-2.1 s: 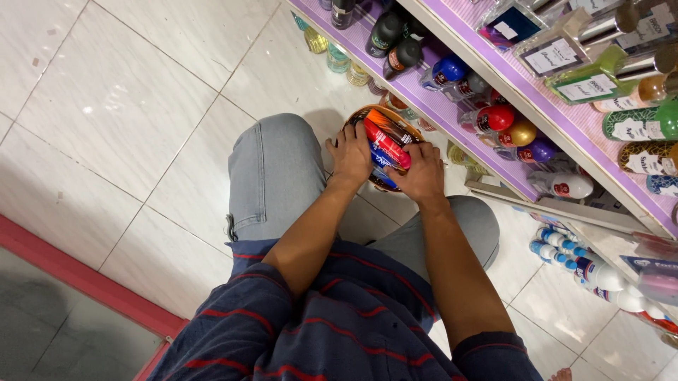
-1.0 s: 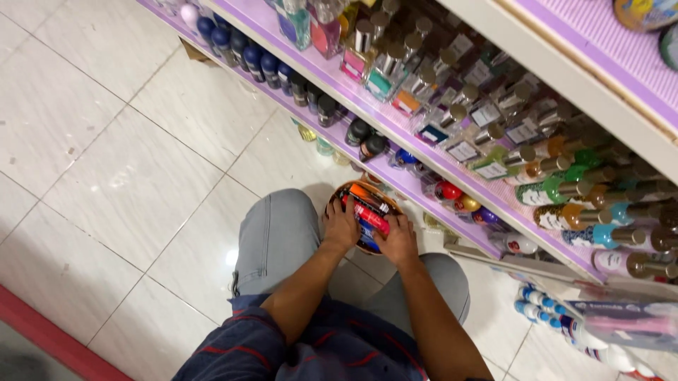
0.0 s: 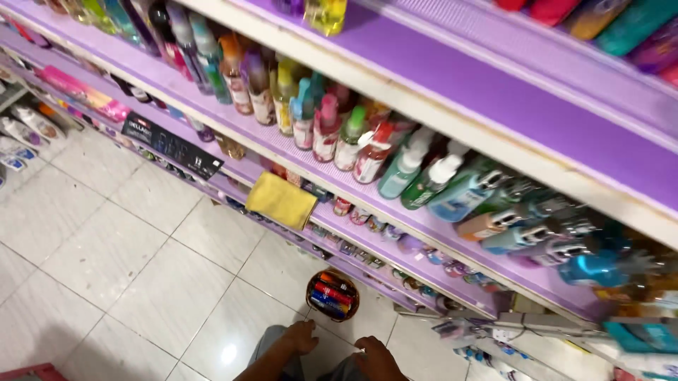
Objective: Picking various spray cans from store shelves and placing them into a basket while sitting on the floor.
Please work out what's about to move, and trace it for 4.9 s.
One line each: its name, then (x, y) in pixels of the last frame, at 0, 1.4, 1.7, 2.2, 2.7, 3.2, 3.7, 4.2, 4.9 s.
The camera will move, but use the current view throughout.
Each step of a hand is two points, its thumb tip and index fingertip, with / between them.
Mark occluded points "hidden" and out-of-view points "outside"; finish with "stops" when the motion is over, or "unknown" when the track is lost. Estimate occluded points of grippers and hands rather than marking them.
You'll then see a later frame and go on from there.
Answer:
black Casablanca spray can: (511, 4) (511, 4) (511, 4) outside outside outside (556, 52) (581, 74) (577, 55)
left hand: (316, 340)/(313, 327) outside outside outside outside outside outside outside outside
right hand: (356, 359)/(355, 347) outside outside outside outside outside outside outside outside

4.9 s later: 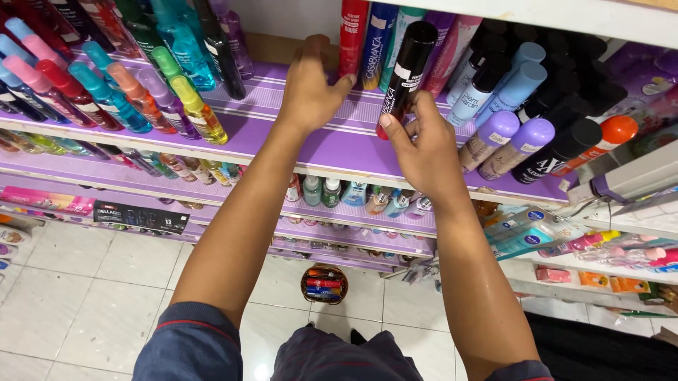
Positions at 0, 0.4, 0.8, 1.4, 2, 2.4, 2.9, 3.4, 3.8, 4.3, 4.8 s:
black Casablanca spray can: (404, 78) (403, 79) (403, 88) (391, 103) (360, 213) (372, 291) (385, 301) (347, 269) (340, 264) (340, 265) (335, 270)
red spray can: (352, 38) (350, 38) (346, 52) (287, 109) (269, 256) (290, 289) (328, 299) (336, 282) (336, 267) (336, 262) (333, 262)
left hand: (347, 79)/(326, 44) (350, 76)/(342, 39) (348, 78)/(339, 52) (322, 160)/(305, 137) (283, 286)/(278, 261) (301, 314)/(292, 298) (336, 322)/(331, 313) (323, 299)/(322, 288) (318, 271)/(322, 264) (320, 264)/(326, 258) (318, 267)/(318, 258)
right hand: (385, 120)/(397, 105) (384, 120)/(397, 104) (384, 124)/(398, 102) (384, 132)/(395, 101) (359, 222)/(378, 201) (365, 303)/(375, 300) (383, 318)/(390, 307) (353, 284)/(358, 274) (350, 275)/(353, 265) (348, 276)/(352, 267) (347, 279)/(348, 269)

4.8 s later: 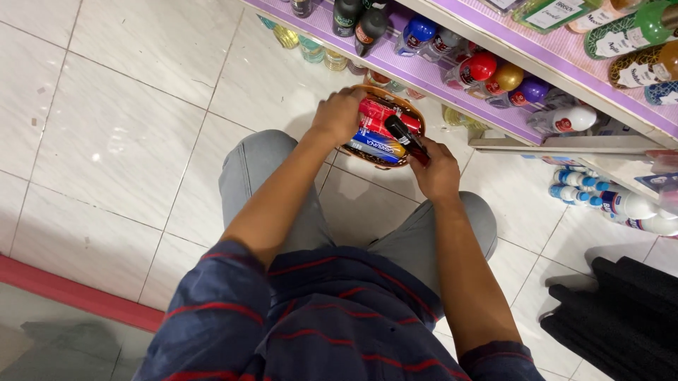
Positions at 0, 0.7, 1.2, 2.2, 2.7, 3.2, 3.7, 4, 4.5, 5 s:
black Casablanca spray can: (407, 139) (400, 143) (403, 143) (404, 138) (412, 143) (408, 140) (406, 142) (394, 161) stops
red spray can: (388, 114) (402, 136) stops
orange woven basket: (381, 127) (381, 127) (381, 127) (381, 127) (381, 127) (381, 127) (381, 127) (381, 127) (393, 132) (393, 134)
left hand: (360, 114)/(365, 95) (377, 132)/(369, 116) (371, 134)/(364, 118) (372, 125)/(364, 105) (378, 129)/(368, 104) (372, 126)/(365, 104) (374, 121)/(363, 102) (353, 110)/(343, 102) (347, 114)/(344, 111) (349, 121)/(346, 111)
right hand: (410, 160)/(420, 140) (409, 161)/(414, 141) (410, 160)/(420, 143) (426, 151)/(434, 134) (419, 158)/(436, 133) (425, 151)/(434, 134) (424, 147)/(434, 133) (431, 152)/(442, 144) (429, 156)/(432, 147) (428, 158)/(431, 149)

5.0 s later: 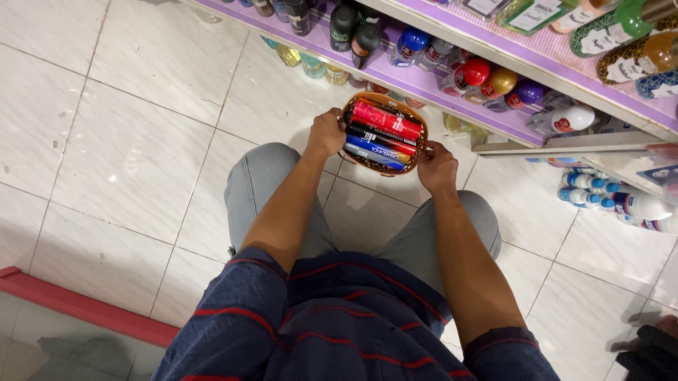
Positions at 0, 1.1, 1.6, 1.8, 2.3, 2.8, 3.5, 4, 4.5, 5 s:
orange woven basket: (383, 133) (372, 163) stops
left hand: (341, 124)/(339, 115) (341, 183)/(337, 160) (303, 283)/(301, 242) (336, 349)/(338, 281) unknown
right hand: (421, 155)/(424, 146) (414, 205)/(425, 187) (479, 335)/(491, 298) outside/(584, 376) unknown

